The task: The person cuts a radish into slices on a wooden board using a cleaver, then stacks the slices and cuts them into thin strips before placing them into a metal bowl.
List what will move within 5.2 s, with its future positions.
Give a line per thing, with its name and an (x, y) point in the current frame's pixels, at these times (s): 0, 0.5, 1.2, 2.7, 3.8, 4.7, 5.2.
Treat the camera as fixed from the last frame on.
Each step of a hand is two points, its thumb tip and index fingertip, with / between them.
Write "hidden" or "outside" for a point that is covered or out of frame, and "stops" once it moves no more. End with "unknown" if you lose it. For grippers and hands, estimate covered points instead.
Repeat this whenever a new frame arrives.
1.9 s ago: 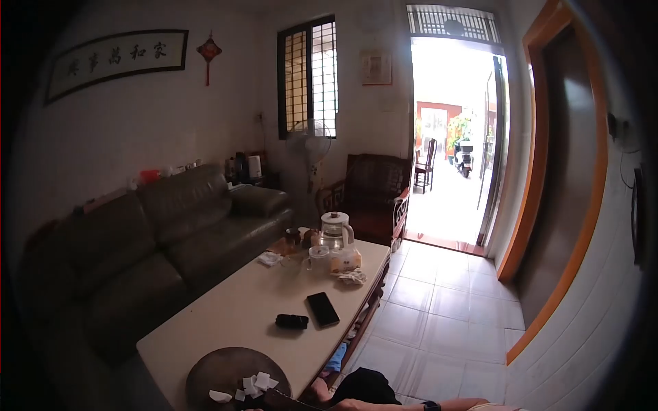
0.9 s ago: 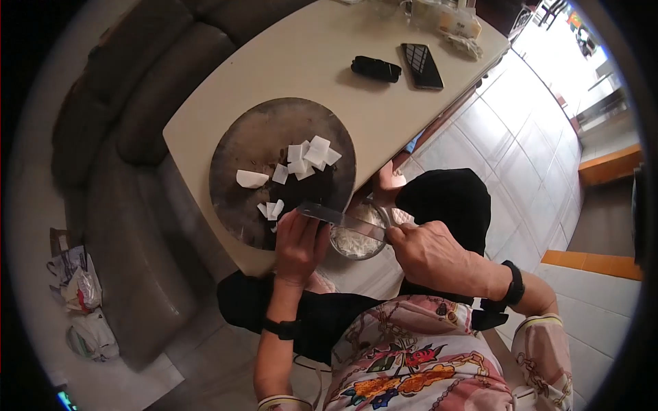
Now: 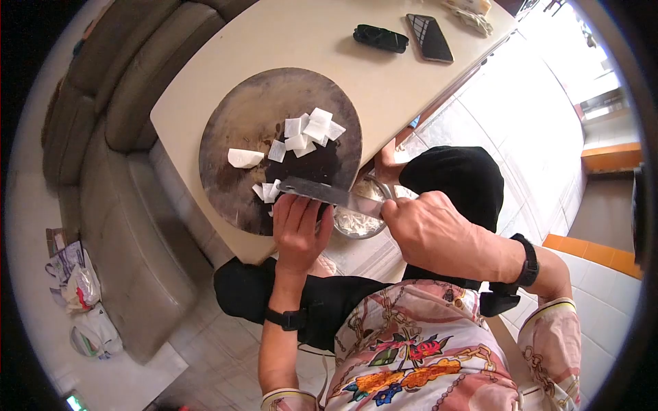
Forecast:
steel cleaver with black handle: (337, 197) (319, 184) (320, 183) hidden (327, 198) (306, 190) (309, 193)
left hand: (326, 208)/(317, 200) (325, 208)/(317, 198) (326, 207)/(318, 197) (285, 190)/(280, 180) (318, 198)/(312, 191) stops
right hand: (408, 228)/(404, 219) (383, 223)/(385, 215) (377, 216)/(379, 210) unknown

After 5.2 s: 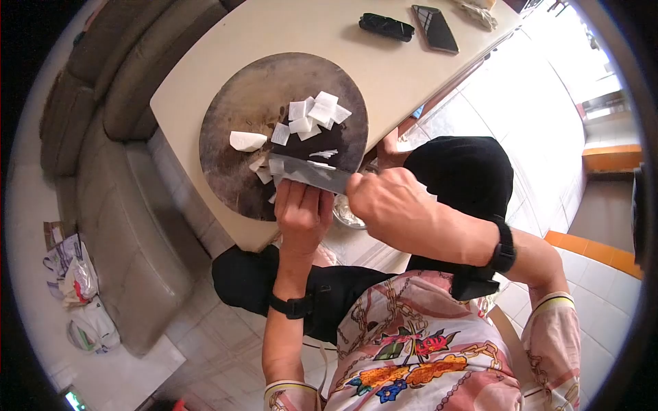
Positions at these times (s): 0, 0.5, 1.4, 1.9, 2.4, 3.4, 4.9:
steel cleaver with black handle: (315, 175) (317, 177) (309, 165) (313, 173) (317, 158) (327, 149) (298, 181)
small rectangular white radish slice: hidden hidden (278, 175) (278, 175) (277, 175) (319, 175) hidden
left hand: (326, 185)/(319, 179) (324, 188)/(318, 180) (324, 186)/(318, 179) (321, 186)/(319, 179) (282, 184)/(268, 165) (310, 184)/(317, 156) (323, 201)/(320, 188)
right hand: (375, 204)/(370, 196) (386, 210)/(381, 202) (363, 195)/(361, 188) (372, 207)/(373, 198) (371, 200)/(377, 198) (378, 190)/(376, 183) (357, 208)/(354, 199)

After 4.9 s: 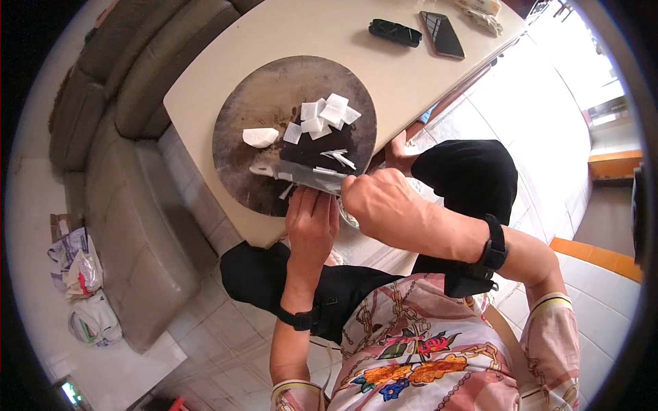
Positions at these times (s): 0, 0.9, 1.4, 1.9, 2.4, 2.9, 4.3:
steel cleaver with black handle: (308, 177) (322, 184) (325, 184) (325, 176) (320, 180) (322, 175) (321, 173)
left hand: (332, 199)/(329, 186) (329, 199)/(328, 188) (329, 197)/(327, 187) (330, 197)/(328, 186) (329, 197)/(327, 185) (329, 197)/(328, 184) (314, 202)/(317, 192)
right hand: (366, 205)/(363, 196) (384, 214)/(382, 206) (387, 214)/(384, 205) (377, 202)/(377, 195) (370, 209)/(369, 201) (389, 207)/(388, 200) (377, 213)/(384, 207)

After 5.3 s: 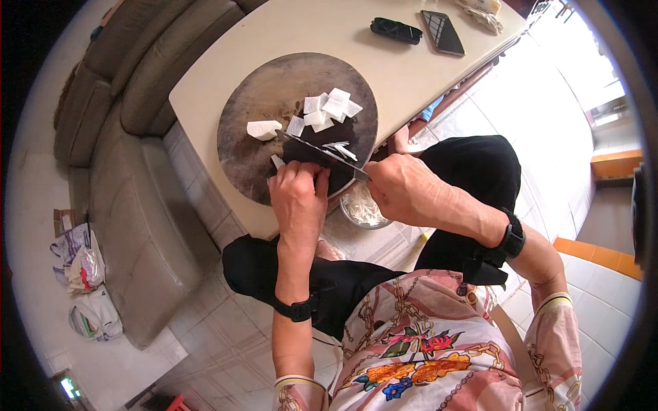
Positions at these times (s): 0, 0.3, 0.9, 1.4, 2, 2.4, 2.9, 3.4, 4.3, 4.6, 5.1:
steel cleaver with black handle: (327, 153) (328, 153) (328, 176) (320, 169) (322, 171) (321, 187) (318, 176) (332, 162) (320, 169) (323, 168) (316, 170)
narrow white radish sliver: (288, 180) (288, 180) (288, 180) (288, 180) (288, 180) (291, 180) (294, 179) (326, 175) hidden hidden hidden
left hand: (324, 174)/(317, 171) (321, 182)/(324, 175) (326, 196)/(324, 183) (329, 200)/(324, 186) (328, 199)/(323, 187) (328, 199)/(324, 190) (287, 185)/(287, 174) (317, 184)/(320, 174) (325, 189)/(323, 177) stops
right hand: (378, 188)/(385, 187) (378, 188)/(385, 186) (385, 211)/(388, 205) (375, 203)/(375, 196) (375, 203)/(376, 196) (384, 220)/(385, 211) (384, 210)/(389, 206) (392, 198)/(396, 196) (385, 200)/(384, 193) (378, 196)/(377, 189) (372, 204)/(371, 198)

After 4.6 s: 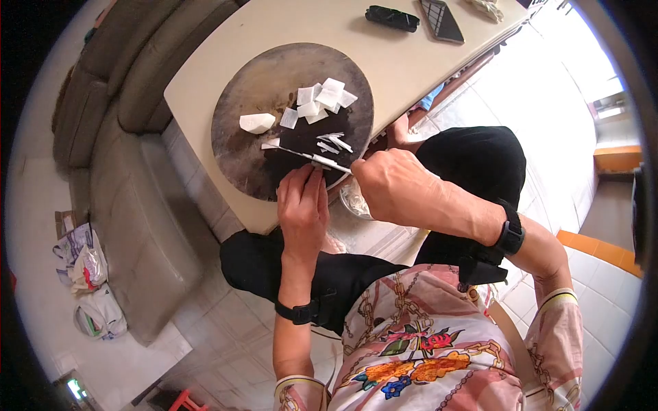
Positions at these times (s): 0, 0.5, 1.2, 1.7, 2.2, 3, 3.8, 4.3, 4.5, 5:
steel cleaver with black handle: (317, 160) (309, 163) (312, 164) (317, 156) (315, 157) (304, 144) (316, 155) (301, 156) (288, 170) (317, 116)
left hand: (320, 183)/(318, 170) (320, 183)/(320, 170) (319, 183)/(318, 170) (320, 182)/(319, 169) (319, 182)/(319, 169) (318, 185)/(316, 173) (322, 185)/(321, 171) (323, 185)/(320, 172) (322, 188)/(319, 175) (282, 151)/(269, 140)
right hand: (374, 189)/(373, 182) (367, 197)/(366, 191) (376, 190)/(375, 182) (377, 185)/(378, 180) (378, 189)/(379, 183) (366, 176)/(369, 173) (370, 199)/(378, 193) (359, 196)/(359, 189) (347, 198)/(349, 194) (368, 145)/(373, 147)

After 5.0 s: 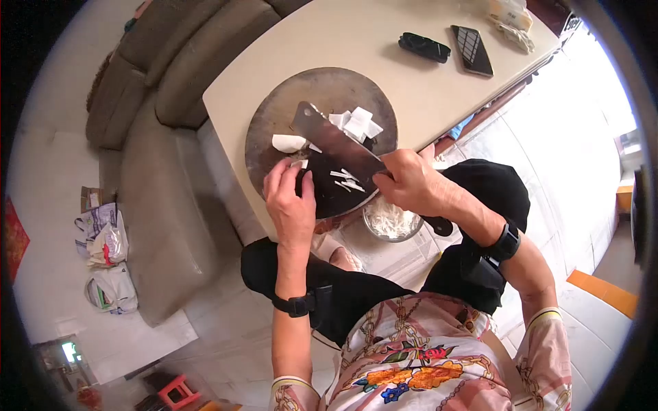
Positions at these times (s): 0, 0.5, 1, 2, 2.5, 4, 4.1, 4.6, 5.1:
steel cleaver with black handle: (341, 147) (342, 157) (329, 197) (314, 201) (308, 197) (324, 199) (324, 198) (297, 188) (325, 143)
small tapered white radish slice: (300, 164) (318, 184) hidden hidden hidden (322, 199) (324, 199) hidden hidden
left hand: (308, 174)/(297, 162) (316, 189)/(315, 181) (332, 209)/(330, 200) (333, 215)/(330, 204) (334, 215)/(331, 205) (332, 214)/(330, 203) (332, 215)/(330, 203) (332, 214)/(329, 204) (284, 186)/(293, 169)
right hand: (385, 180)/(391, 181) (383, 190)/(391, 191) (386, 222)/(384, 215) (373, 225)/(370, 216) (360, 223)/(359, 216) (384, 223)/(383, 217) (385, 224)/(385, 219) (355, 213)/(355, 207) (354, 178)/(369, 194)

